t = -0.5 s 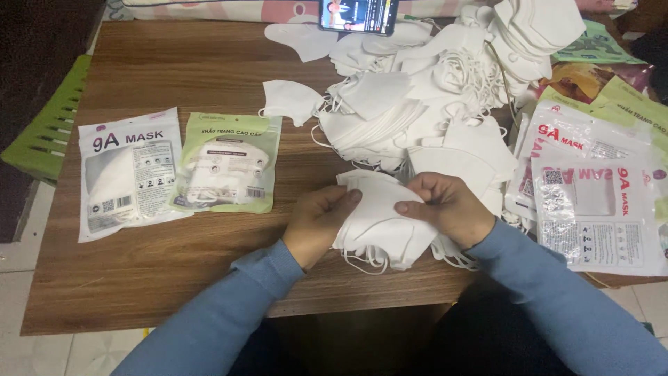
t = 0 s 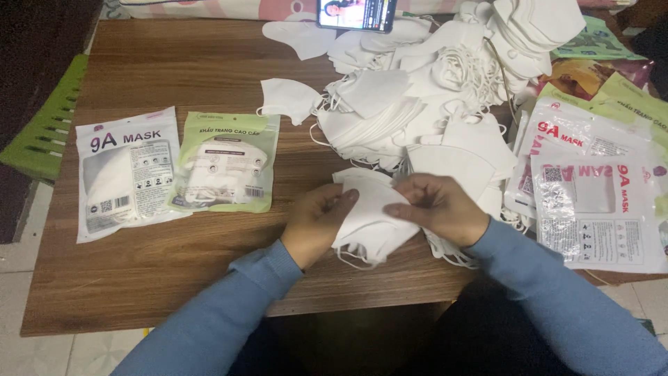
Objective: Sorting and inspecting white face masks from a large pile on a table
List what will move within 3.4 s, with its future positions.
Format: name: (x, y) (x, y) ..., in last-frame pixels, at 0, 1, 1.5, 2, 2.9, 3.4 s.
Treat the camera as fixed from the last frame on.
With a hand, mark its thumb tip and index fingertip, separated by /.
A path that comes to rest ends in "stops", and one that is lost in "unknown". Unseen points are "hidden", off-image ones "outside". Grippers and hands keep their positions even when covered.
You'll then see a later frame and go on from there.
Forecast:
white folded face mask: (450, 170) (433, 180) (387, 222) (383, 222) (373, 216) (364, 208)
white folded face mask: hidden hidden (451, 168) (451, 168) (436, 176) (435, 187)
left hand: (356, 194)/(360, 196) (336, 190)/(341, 190) (360, 192)/(363, 193) (363, 195)/(366, 196) (351, 190)/(355, 192) (344, 188)/(346, 201)
right hand: (383, 212)/(382, 198) (454, 168)/(455, 161) (393, 196)/(397, 192) (385, 198)/(388, 193) (447, 182)/(450, 153) (445, 184)/(453, 163)

